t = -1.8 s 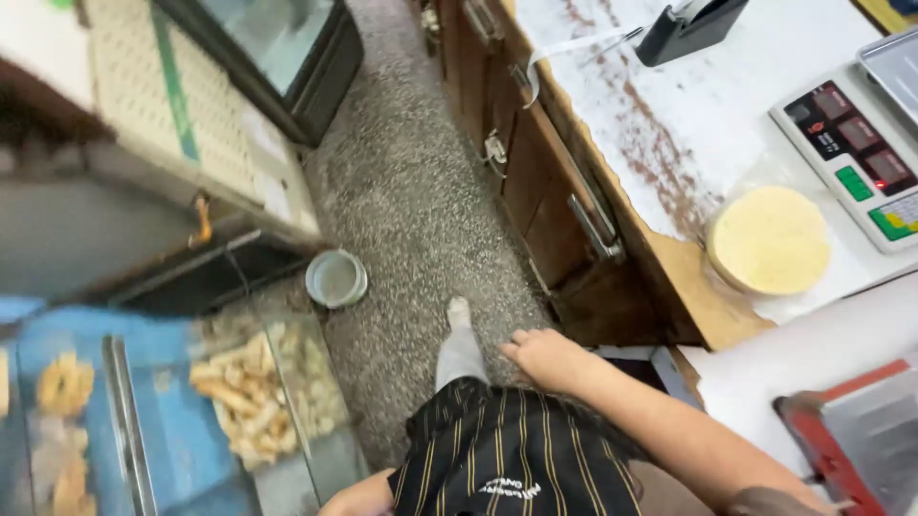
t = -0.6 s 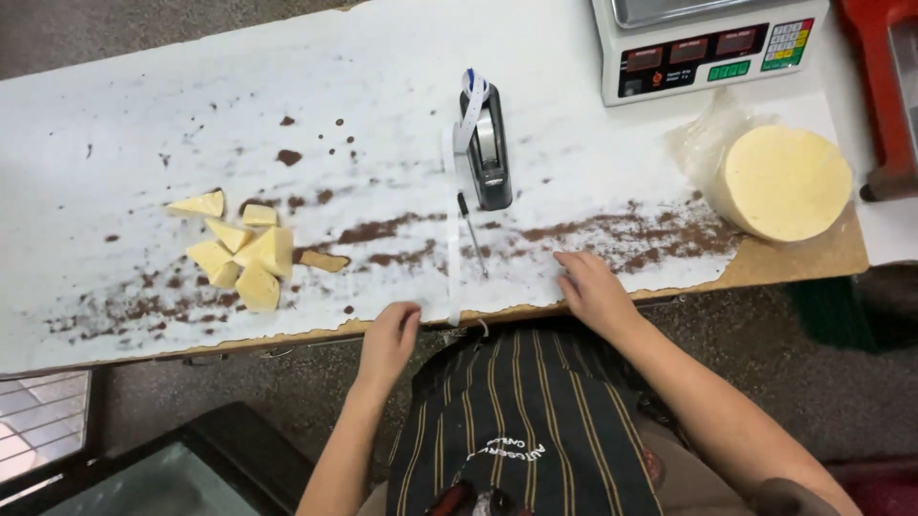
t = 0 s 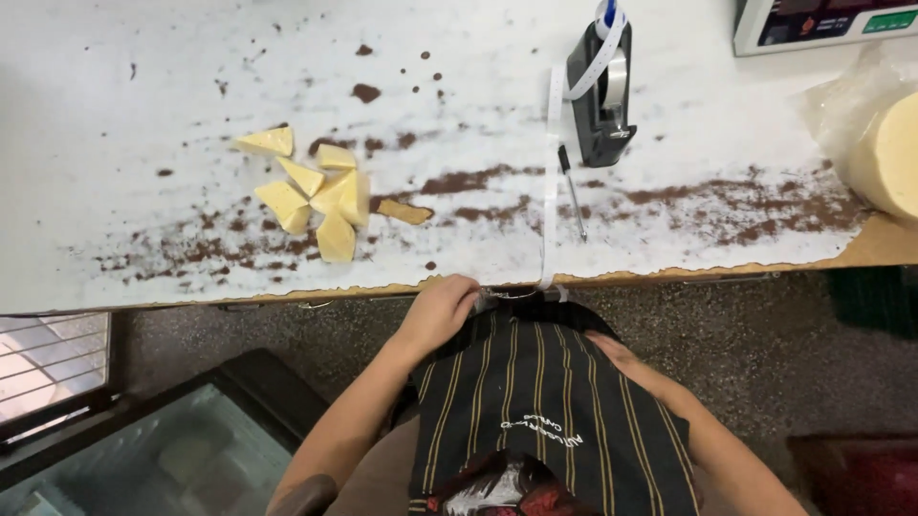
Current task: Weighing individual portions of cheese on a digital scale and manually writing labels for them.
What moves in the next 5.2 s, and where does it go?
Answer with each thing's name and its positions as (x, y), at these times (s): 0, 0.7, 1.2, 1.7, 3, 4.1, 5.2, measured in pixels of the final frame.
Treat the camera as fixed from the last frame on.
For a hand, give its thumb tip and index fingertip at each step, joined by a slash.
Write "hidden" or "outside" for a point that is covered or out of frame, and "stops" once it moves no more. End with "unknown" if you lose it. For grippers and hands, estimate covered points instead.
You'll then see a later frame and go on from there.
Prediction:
wrapped cheese wedge: (336, 238) (336, 238) (336, 238) (341, 234) (421, 242) (721, 164) hidden
white label strip: (552, 172) (552, 172) (552, 172) (555, 150) (568, 112) (577, 108) (577, 108)
left hand: (476, 298)/(479, 292) (483, 310)/(482, 305) (407, 272)/(407, 258) (351, 240)/(332, 235) (425, 249)/(415, 230) (490, 222)/(492, 215) (479, 230)/(476, 228)
right hand: (587, 333)/(574, 339) (516, 308)/(516, 304) (630, 251)/(615, 259) (534, 260)/(543, 259) (645, 185)/(620, 183) (732, 174)/(734, 154) (698, 206)/(702, 176)

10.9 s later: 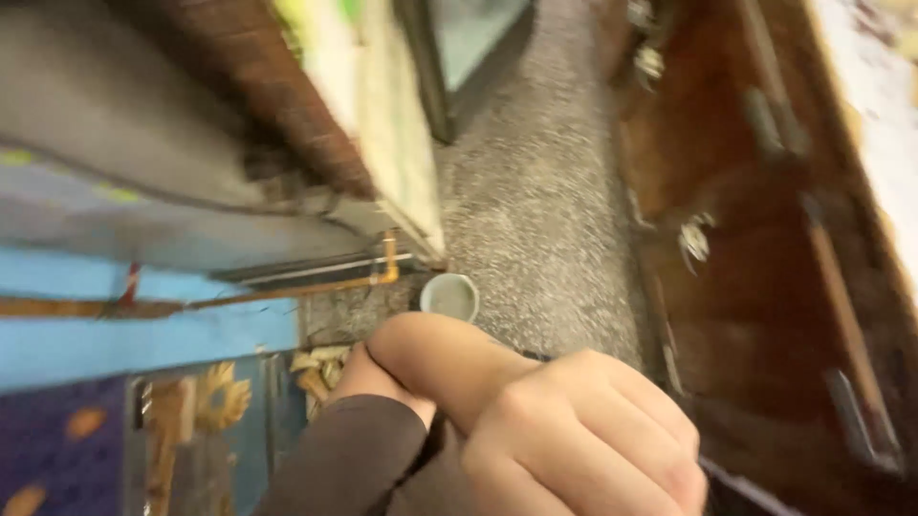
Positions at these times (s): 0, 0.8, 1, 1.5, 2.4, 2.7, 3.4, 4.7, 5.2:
left hand: (634, 476)/(510, 461) outside outside (904, 152)/(897, 153) (889, 145)/(881, 147) (891, 145)/(880, 149) (900, 146)/(890, 150) (892, 153)/(883, 151) outside/(905, 171)
right hand: (621, 441)/(615, 423) outside outside outside outside outside outside outside unknown

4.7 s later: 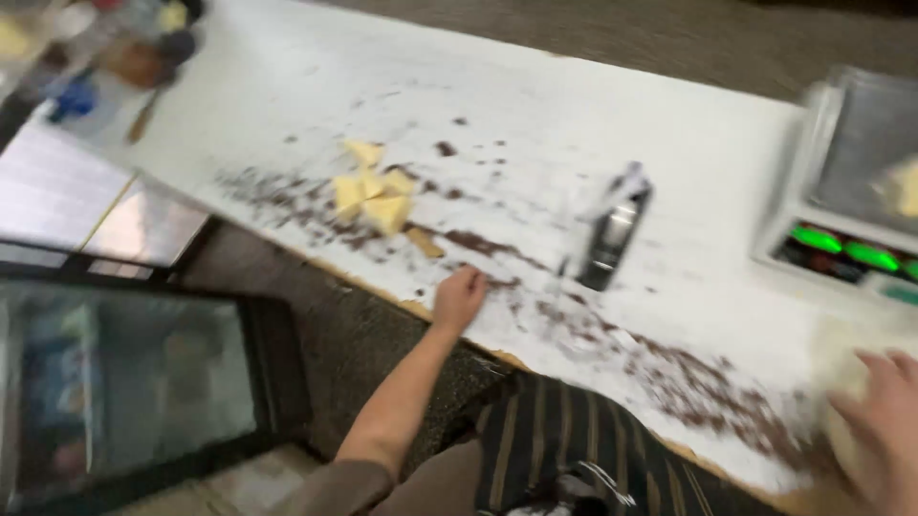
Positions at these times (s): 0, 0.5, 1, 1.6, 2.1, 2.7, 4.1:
pen with black cap: (556, 287) (556, 287) (556, 287) (556, 287) (556, 287) (556, 287) (594, 297)
rounded cheese wedge: (397, 182) (397, 182) (397, 182) (397, 182) (426, 176) (449, 185) (535, 273)
narrow cheese wedge: (372, 183) (372, 183) (372, 183) (372, 183) (399, 167) (424, 173) (517, 243)
thick cheese wedge: (386, 214) (386, 214) (386, 214) (406, 200) (420, 194) (436, 200) hidden
left hand: (484, 276)/(481, 277) (506, 270)/(505, 275) (500, 263)/(497, 273) (422, 201)/(412, 184) (441, 194)/(415, 158) (452, 209)/(443, 176) (509, 282)/(529, 256)

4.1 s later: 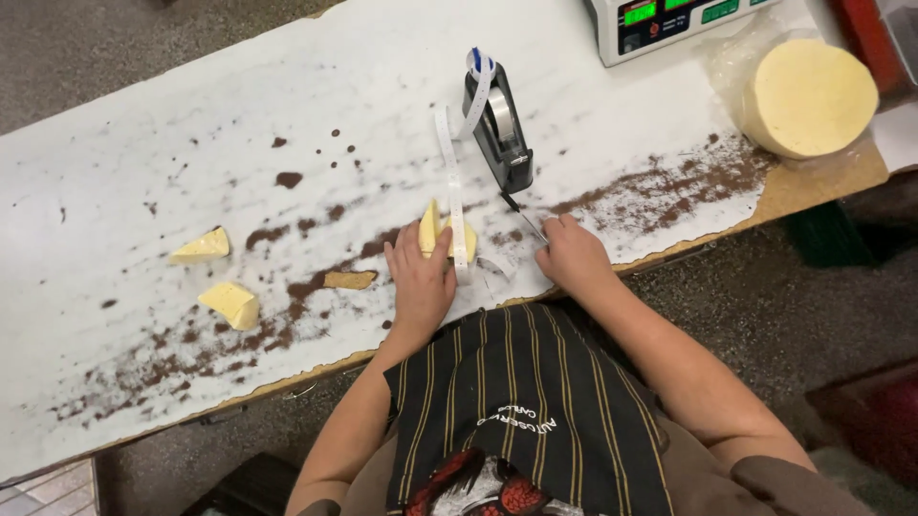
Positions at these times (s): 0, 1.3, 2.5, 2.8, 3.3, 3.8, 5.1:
white label strip: (452, 179) (414, 176) (437, 164) stops
pen with black cap: (525, 218) (601, 252) (820, 38) (778, 44) (775, 38) (810, 28) (772, 38)
rounded cheese wedge: (463, 239) (463, 239) (466, 239) (464, 245) (466, 245) (491, 248) (505, 245)
left hand: (450, 265)/(449, 230) (353, 261)/(335, 236) (474, 259)/(478, 240) (477, 263)/(476, 247) (474, 258)/(471, 246) (487, 246)/(477, 242) (484, 242)/(476, 237)
right hand: (546, 253)/(550, 237) (591, 214)/(586, 207) (809, 48)/(813, 22) (806, 33)/outside (784, 22)/(770, 11) (798, 18)/(792, 5) (779, 20)/(769, 6)

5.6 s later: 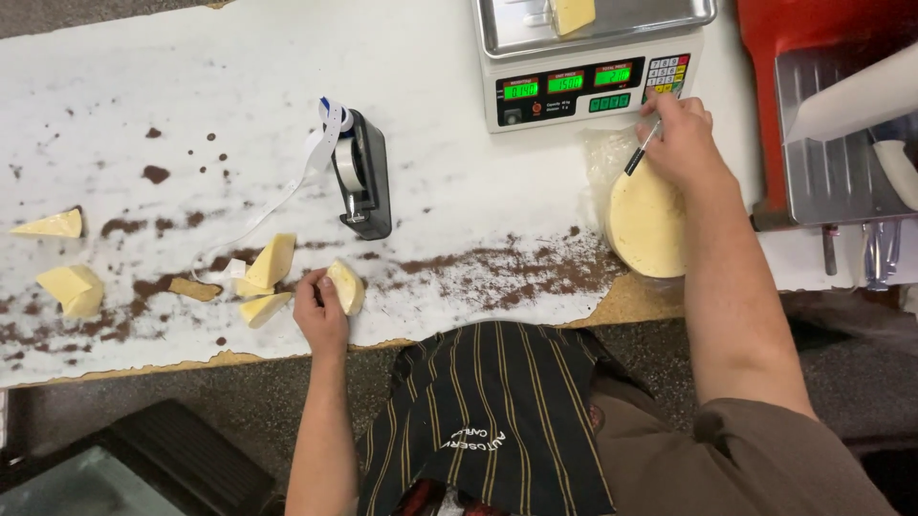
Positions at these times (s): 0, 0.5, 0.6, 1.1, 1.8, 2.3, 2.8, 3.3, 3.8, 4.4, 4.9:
white label strip: (288, 193) (288, 193) (288, 193) (288, 193) (288, 193) (334, 154) (362, 206) (441, 236) (460, 253) (449, 233) (451, 238)
pen with black cap: (645, 142) (649, 142) (664, 128) (644, 20) (532, 169) (492, 320) (457, 312) (559, 351) (549, 269) (521, 248) (516, 265)
left hand: (324, 280)/(324, 270) (323, 281)/(315, 268) (322, 281)/(315, 268) (320, 285)/(317, 268) (306, 260)/(307, 246) (306, 166)/(317, 168) (386, 246)/(388, 219) (450, 246)/(453, 237) (458, 253)/(459, 246) (460, 255)/(456, 255) (459, 255)/(455, 255)
right hand: (645, 128)/(644, 113) (644, 126)/(643, 112) (652, 118)/(652, 101) (618, 6)/outside (510, 159)/(515, 126) (468, 293)/(473, 263) (419, 307)/(436, 252) (527, 336)/(529, 300) (517, 249)/(504, 242) (473, 257)/(476, 253) (472, 264)/(475, 263)

